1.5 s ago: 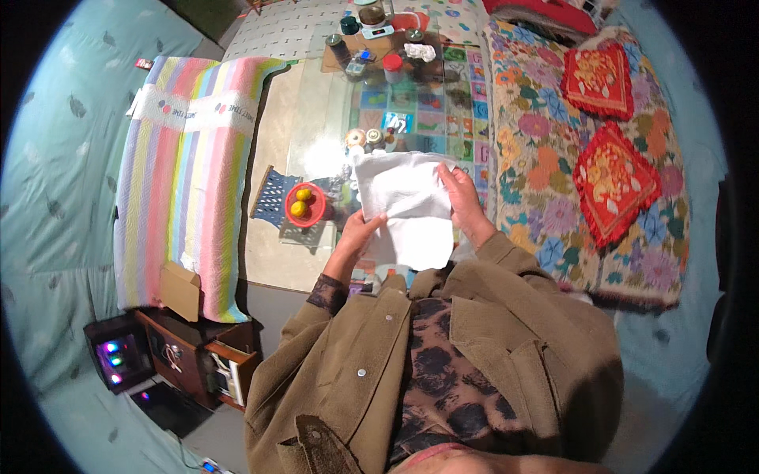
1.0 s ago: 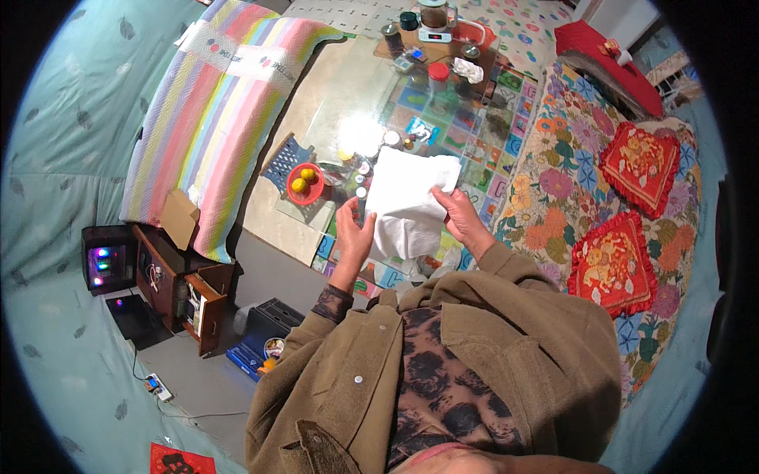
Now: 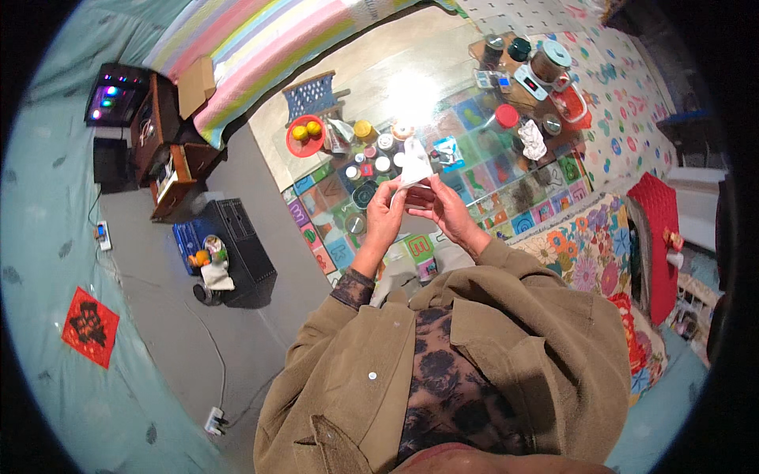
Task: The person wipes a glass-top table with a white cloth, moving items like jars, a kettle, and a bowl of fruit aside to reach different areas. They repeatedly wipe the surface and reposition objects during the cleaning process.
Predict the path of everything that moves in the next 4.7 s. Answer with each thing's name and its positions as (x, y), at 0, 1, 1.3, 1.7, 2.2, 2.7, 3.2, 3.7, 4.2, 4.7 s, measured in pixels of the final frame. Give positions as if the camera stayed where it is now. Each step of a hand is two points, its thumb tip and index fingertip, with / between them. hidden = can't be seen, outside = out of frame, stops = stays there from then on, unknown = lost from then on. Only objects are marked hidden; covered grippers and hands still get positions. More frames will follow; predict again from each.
white wiping cloth: (414, 165) (453, 149) (449, 149) (443, 153) (453, 151) (457, 153) (439, 163) (481, 154) (427, 160) (460, 91)
left hand: (405, 193)/(405, 185) (432, 153)/(432, 152) (383, 153)/(382, 155) (372, 153)/(364, 150) (398, 189)/(377, 189) (393, 203)/(383, 201) (387, 206)/(384, 200) (383, 218)/(379, 213) (383, 218)/(379, 213) (390, 216)/(387, 210)
right hand: (436, 177)/(412, 181) (476, 145)/(462, 151) (491, 111)/(484, 115) (468, 98)/(474, 103) (475, 117)/(475, 98) (453, 149)/(456, 122) (432, 162)/(426, 146) (482, 160)/(478, 142) (418, 171)/(408, 158) (463, 91)/(463, 80)

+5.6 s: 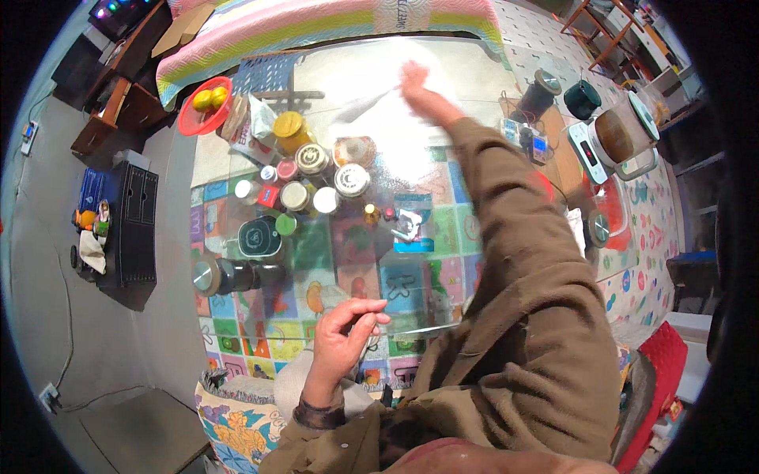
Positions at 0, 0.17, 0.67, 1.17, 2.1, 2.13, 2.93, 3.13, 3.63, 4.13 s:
white wiping cloth: (385, 89) (497, 83) (301, 98) (470, 50) (278, 93) (280, 90) (504, 52) (448, 47) (341, 64) (511, 76)
left hand: (372, 314)/(381, 301) (373, 333)/(382, 317) (329, 350)/(337, 335) (314, 348)/(321, 331) (300, 350)/(315, 342) (298, 350)/(313, 342) (265, 353)/(285, 330) (268, 360)/(293, 335) (258, 359)/(284, 332) (274, 378)/(311, 360)
right hand: (414, 84)/(413, 67) (510, 97)/(510, 90) (305, 104)/(302, 99) (481, 66)/(480, 60) (287, 65)/(287, 57) (295, 60)/(297, 54) (507, 48)/(522, 48) (427, 38)/(446, 36) (354, 69)/(357, 64) (508, 83)/(512, 84)

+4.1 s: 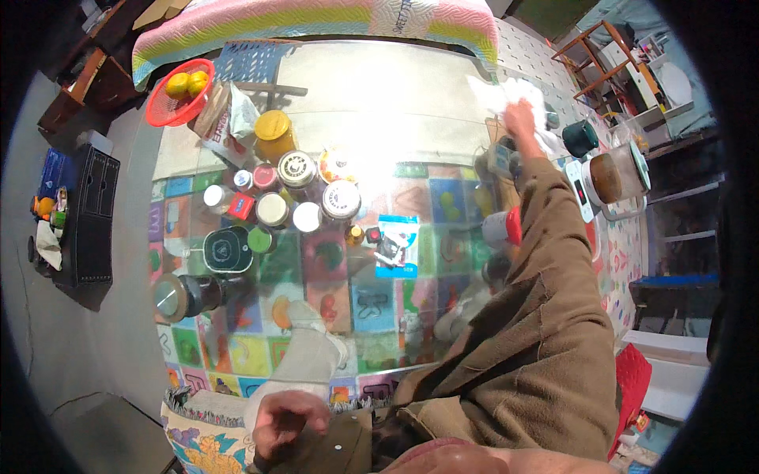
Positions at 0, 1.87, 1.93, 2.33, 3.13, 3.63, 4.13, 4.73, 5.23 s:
white wiping cloth: (510, 102) (512, 157) (512, 154) (376, 268) (359, 92) (508, 181) (390, 245) (544, 205) (505, 266)
left hand: (266, 428)/(304, 406) (242, 299)/(271, 271) (240, 300)/(269, 275) (271, 279)/(306, 251) (283, 296)/(322, 278) (302, 297)/(343, 280) (325, 264)/(363, 246) (287, 302)/(322, 283) (272, 292)/(307, 275)
right hand: (506, 109)/(509, 109) (497, 153)/(511, 135) (493, 145)/(505, 130) (352, 287)/(334, 262) (344, 112)/(344, 103) (475, 188)/(476, 166) (364, 276)/(355, 247) (514, 202)/(519, 187) (482, 282)/(483, 259)

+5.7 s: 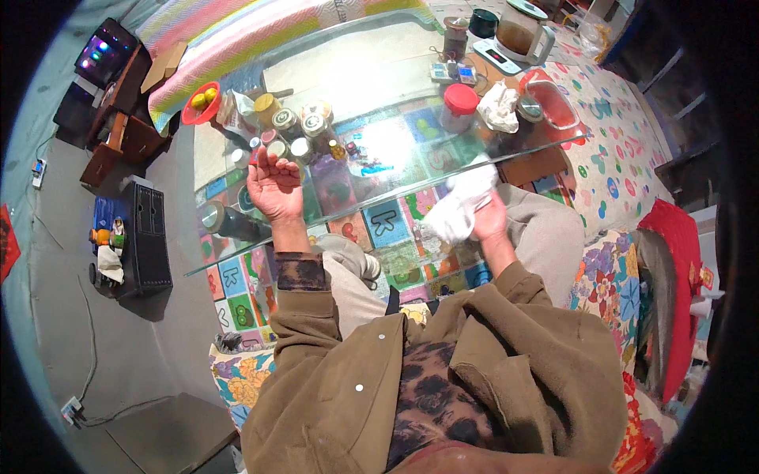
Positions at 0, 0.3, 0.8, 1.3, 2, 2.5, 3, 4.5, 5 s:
white wiping cloth: (460, 205) (476, 170) (339, 193) (366, 141) (343, 129) (413, 82) (423, 87) (354, 197) (319, 184)
left hand: (248, 168)/(259, 149) (243, 162)/(252, 143) (244, 160)/(253, 143) (266, 151)/(279, 134) (288, 143)/(303, 129) (287, 152)/(302, 138) (287, 153)/(301, 139) (242, 176)/(253, 158) (382, 223)/(421, 220)
right hand: (489, 190)/(474, 178) (482, 163)/(468, 149) (379, 164)/(361, 158) (377, 136)/(363, 129) (361, 111)/(347, 107) (416, 81)/(406, 73) (420, 75)/(409, 67) (380, 184)/(357, 178) (355, 176)/(336, 175)

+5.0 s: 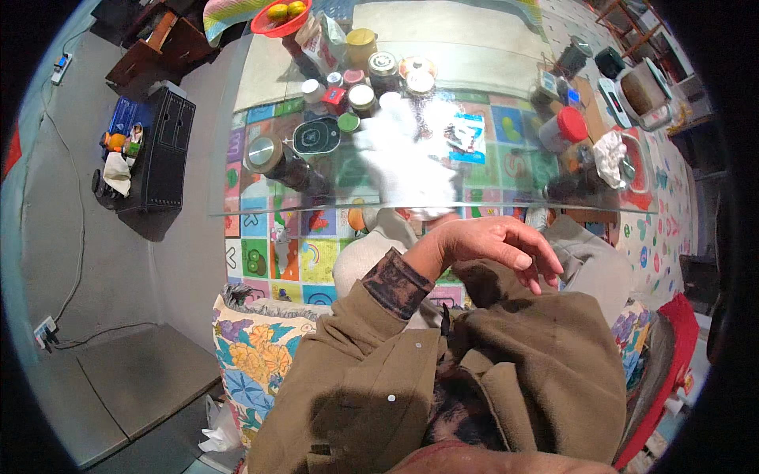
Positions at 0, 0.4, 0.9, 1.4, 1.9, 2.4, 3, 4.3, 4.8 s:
white wiping cloth: (408, 154) (459, 132) (491, 164) (609, 194) (626, 194) (635, 209) (621, 150) (628, 203) (615, 165)
crumpled off-white rag: (610, 158) (610, 158) (610, 158) (610, 158) (610, 158) (610, 158) (610, 158) (617, 156) (568, 132)
left hand: (527, 257)/(552, 263) (509, 238)/(538, 235) (489, 211)/(509, 211) (445, 152)/(456, 141) (411, 161)/(416, 146) (313, 236)/(306, 226) (306, 239)/(302, 235) (597, 186)/(614, 178) (548, 161)/(560, 155)
right hand: (450, 160)/(433, 151) (477, 131)/(459, 117) (519, 179)/(504, 160) (628, 193)/(616, 170) (635, 208)/(634, 195) (641, 203)/(643, 190) (629, 153)/(626, 138) (640, 207)/(638, 194) (618, 180)/(618, 173)

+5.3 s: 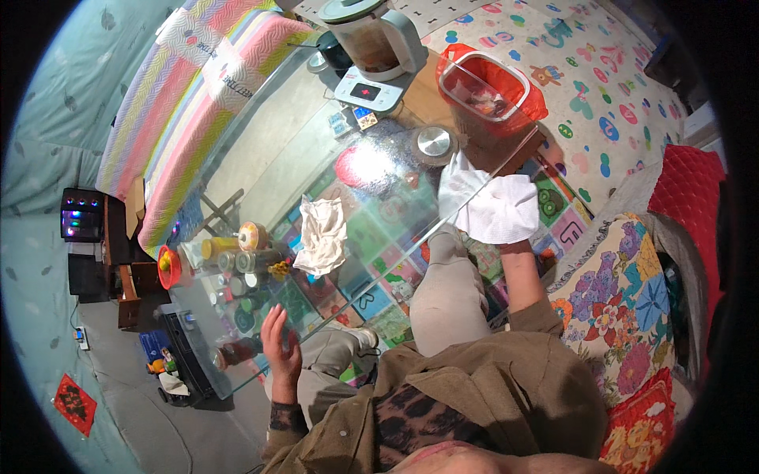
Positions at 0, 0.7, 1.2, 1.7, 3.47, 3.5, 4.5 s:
white wiping cloth: (489, 204) (391, 165) (417, 216) (397, 175) (427, 136) (423, 139) (353, 188)
left hand: (291, 331)/(285, 312) (271, 380)/(264, 370) (269, 382)/(265, 373) (270, 380)/(266, 371) (291, 353)/(283, 340) (298, 342)/(290, 329) (274, 389)/(266, 380)
right hand: (480, 200)/(488, 197) (386, 172)/(390, 171) (410, 207)/(411, 203) (407, 190)/(405, 186) (423, 151)/(417, 131) (418, 157)/(412, 137) (339, 205)/(322, 187)

